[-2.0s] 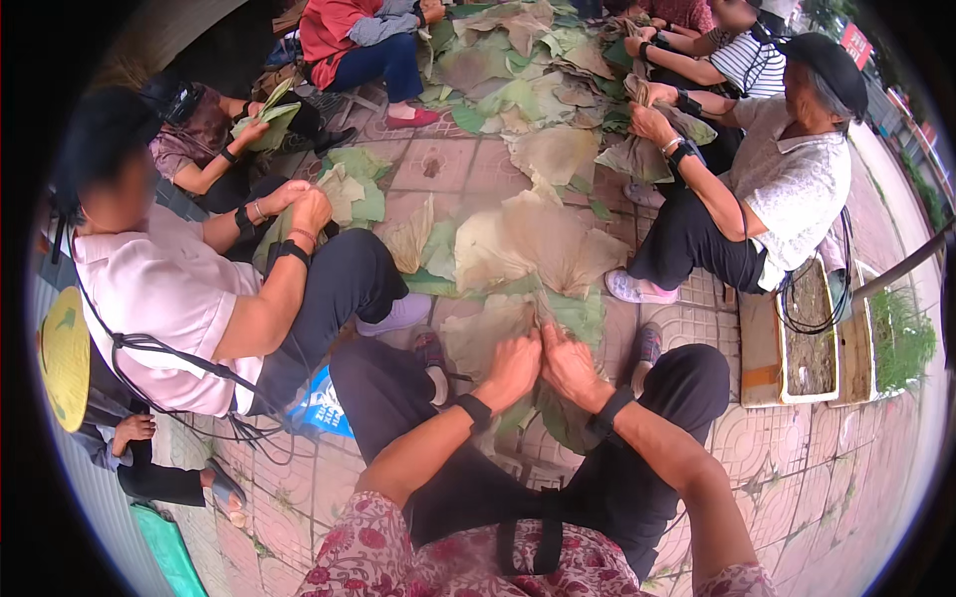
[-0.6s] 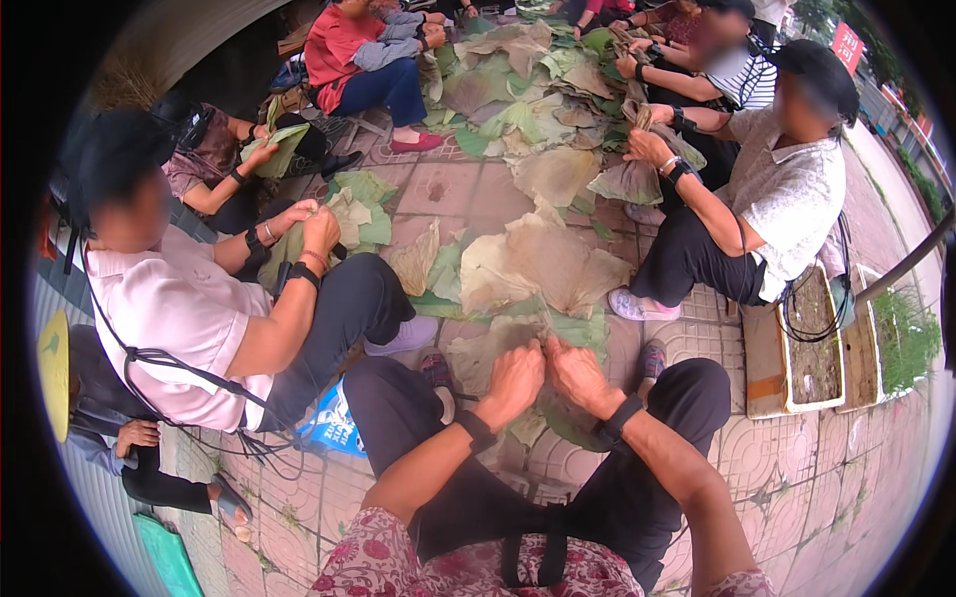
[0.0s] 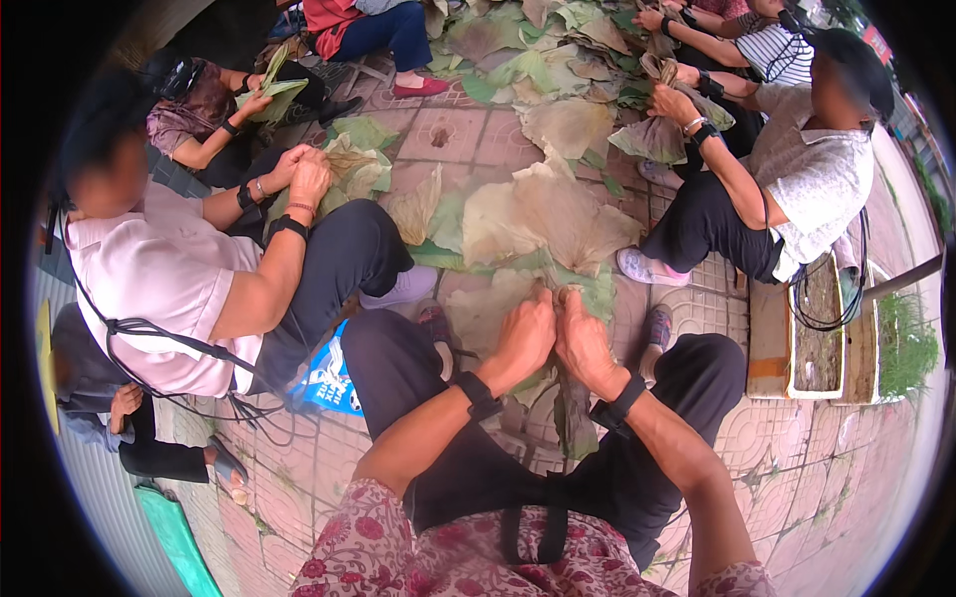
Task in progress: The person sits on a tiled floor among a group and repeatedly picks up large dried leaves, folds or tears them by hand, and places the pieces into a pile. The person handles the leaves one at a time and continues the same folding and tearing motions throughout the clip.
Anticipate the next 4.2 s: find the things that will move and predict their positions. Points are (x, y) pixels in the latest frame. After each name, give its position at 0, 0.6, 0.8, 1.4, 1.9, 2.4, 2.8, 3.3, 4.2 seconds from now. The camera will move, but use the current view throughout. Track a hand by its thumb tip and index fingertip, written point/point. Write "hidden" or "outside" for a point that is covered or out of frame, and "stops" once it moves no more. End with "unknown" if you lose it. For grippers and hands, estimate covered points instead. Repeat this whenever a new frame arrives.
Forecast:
large green-brown lotus leaf: (565, 381) (561, 390) (557, 398) (548, 402) (559, 387) (562, 396) (563, 390) (570, 395) (572, 399)
left hand: (546, 315)/(543, 307) (543, 326)/(542, 309) (544, 332)/(541, 328) (544, 335)/(541, 334) (549, 333)/(549, 331) (560, 337)/(560, 333) (560, 338)/(560, 333) (570, 335)/(571, 326) (568, 344)/(567, 335)
right hand: (560, 318)/(564, 303) (559, 318)/(565, 306) (556, 325)/(559, 312) (558, 335)/(556, 321) (568, 329)/(563, 315) (563, 320)/(565, 318) (560, 322)/(563, 317) (565, 314)/(575, 313) (567, 327)/(576, 323)

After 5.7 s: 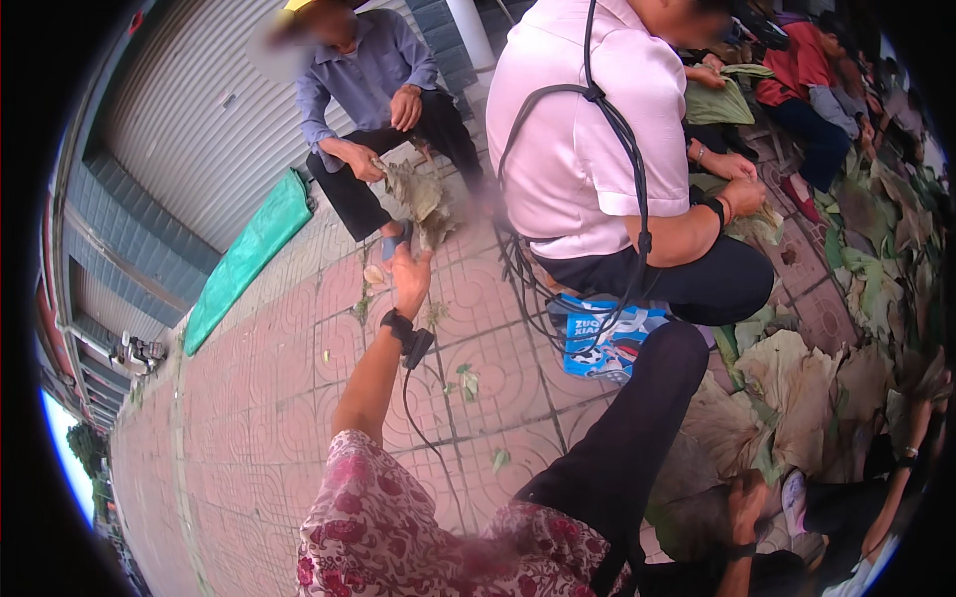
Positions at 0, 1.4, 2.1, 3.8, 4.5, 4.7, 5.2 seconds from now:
large green-brown lotus leaf: (699, 522) (699, 545) hidden (703, 514) (711, 506) (709, 513) (713, 517)
crumpled pale dried leaf: (420, 203) (496, 382) (531, 417) (380, 388) stops
left hand: (427, 250)/(405, 239) (495, 384)/(493, 376) (537, 416)/(540, 405) (657, 379)/(665, 357) (752, 470)/(768, 452) (747, 486)/(761, 470) (753, 484)/(751, 481)
right hand: (740, 479)/(743, 478) (739, 524)/(745, 517) (739, 504)/(743, 501) (739, 501)/(753, 492) (767, 467)/(769, 462) (765, 486)/(773, 475) (759, 500)/(770, 492)

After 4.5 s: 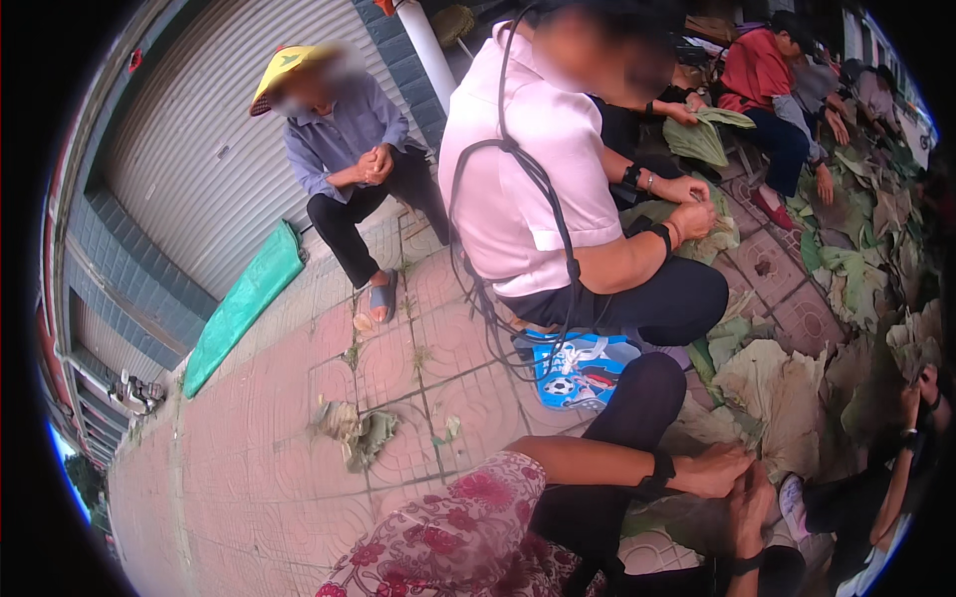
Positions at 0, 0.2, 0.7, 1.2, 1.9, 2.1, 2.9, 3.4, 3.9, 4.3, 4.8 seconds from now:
large green-brown lotus leaf: (690, 518) (689, 525) (693, 528) (678, 515) (669, 526) (665, 528) (668, 526) (678, 535) (689, 521) (694, 527) (712, 502)
left hand: (730, 478)/(745, 459) (727, 495)/(742, 477) (733, 492)/(731, 489) (720, 492)/(723, 489) (710, 498)/(711, 496) (708, 501)/(706, 498) (706, 510)/(706, 505) (726, 508)/(725, 501) (735, 491)/(734, 483) (745, 497)/(738, 490) (748, 481)/(747, 472)
right hand: (743, 474)/(746, 468) (745, 492)/(752, 480) (740, 506)/(753, 498) (727, 505)/(737, 496) (713, 514)/(723, 506) (710, 517)/(718, 511) (705, 514)/(708, 514) (734, 511)/(723, 513) (740, 499)/(745, 498) (749, 507)/(747, 507) (757, 494)/(763, 492)

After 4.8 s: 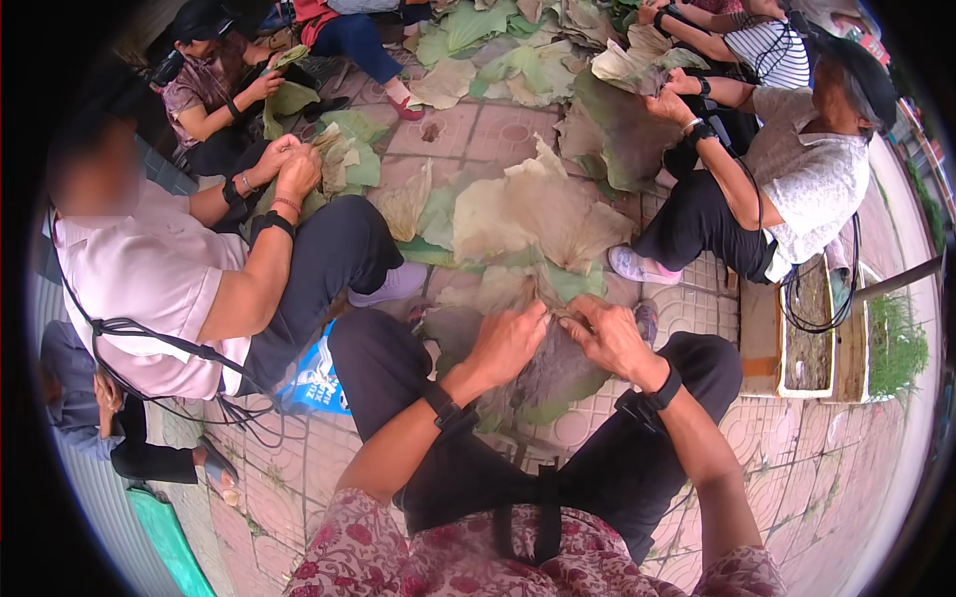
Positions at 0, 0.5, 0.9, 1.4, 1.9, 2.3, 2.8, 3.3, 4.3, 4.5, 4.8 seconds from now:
large green-brown lotus leaf: (535, 370) (524, 368) (531, 383) (541, 365) (544, 379) (547, 396) (539, 389) (537, 393) (543, 351) (545, 370) (534, 394)
left hand: (546, 323)/(538, 317) (535, 322)/(529, 317) (540, 325)/(535, 320) (538, 334)/(531, 327) (542, 351)/(540, 345) (549, 357)/(549, 347) (545, 357)/(542, 352) (544, 350)/(542, 339) (532, 335)/(533, 328) (536, 340)/(537, 332) (537, 353)/(538, 340)
right hand: (569, 324)/(575, 315) (552, 324)/(557, 318) (555, 317)/(556, 319) (554, 334)/(551, 320) (560, 353)/(564, 343) (569, 351)/(567, 345) (566, 353)/(565, 346) (561, 352)/(560, 339) (568, 341)/(564, 323) (562, 343)/(558, 323) (551, 345)/(549, 334)

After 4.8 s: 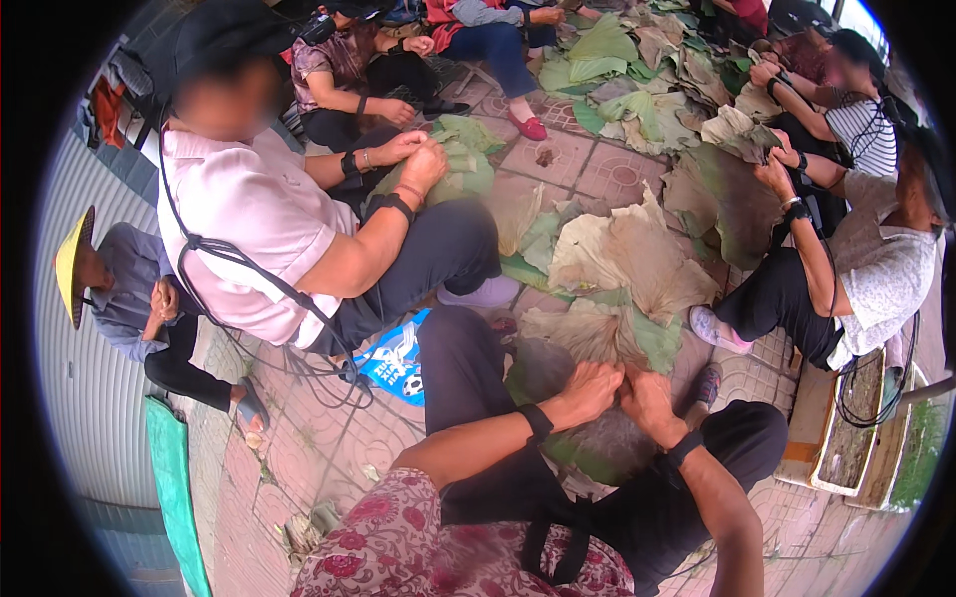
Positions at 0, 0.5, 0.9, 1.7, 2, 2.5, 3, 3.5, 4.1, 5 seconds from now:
large green-brown lotus leaf: (595, 425) (597, 409) (609, 405) (605, 390) (607, 389) (613, 386) (631, 358) (641, 356) (636, 353) (628, 333)
left hand: (608, 388)/(612, 376) (602, 387)/(607, 378) (608, 375)/(606, 371) (601, 377)/(595, 371) (605, 386)/(600, 383) (609, 377)/(605, 377) (606, 381)/(607, 373) (608, 382)/(623, 363) (611, 377)/(614, 369) (624, 364)/(627, 350)
right hand: (623, 384)/(624, 373) (615, 387)/(621, 376) (626, 375)/(625, 368) (613, 384)/(616, 372) (616, 387)/(617, 372) (625, 396)/(617, 377) (629, 376)/(628, 380) (638, 387)/(632, 384) (626, 384)/(634, 365) (628, 370)/(636, 355)

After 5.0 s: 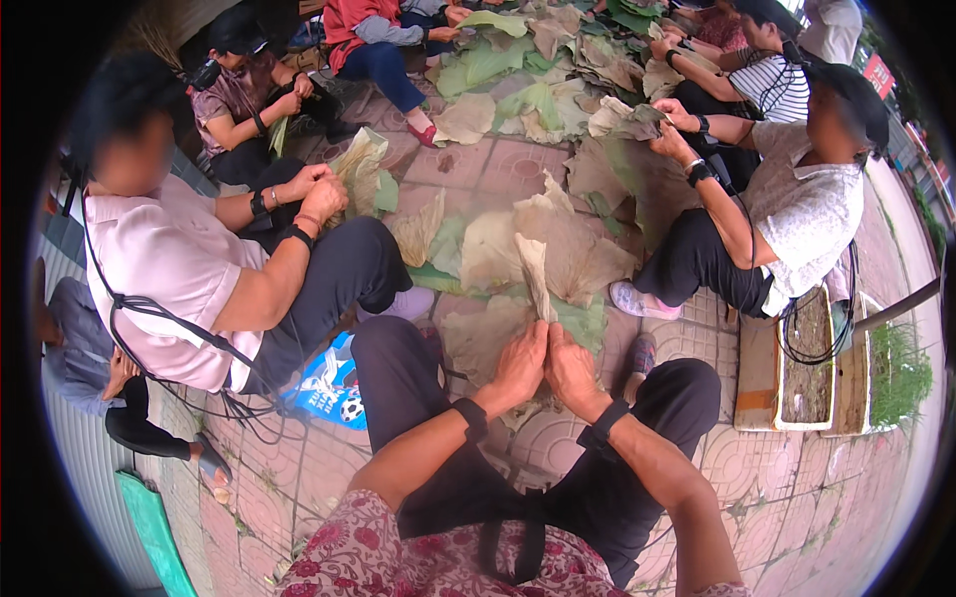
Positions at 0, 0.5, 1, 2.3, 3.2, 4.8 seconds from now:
large green-brown lotus leaf: (541, 321) (552, 360) (548, 352) (547, 348) (549, 354) (536, 382)
left hand: (542, 351)/(543, 338) (533, 378)/(537, 361) (541, 364)/(538, 359) (537, 372)/(536, 364) (534, 371)/(534, 359) (526, 376)/(525, 375)
right hand: (549, 357)/(554, 341) (547, 371)/(548, 363) (560, 365)/(563, 360) (551, 373)/(552, 363) (548, 377)/(549, 366) outside/(610, 560)

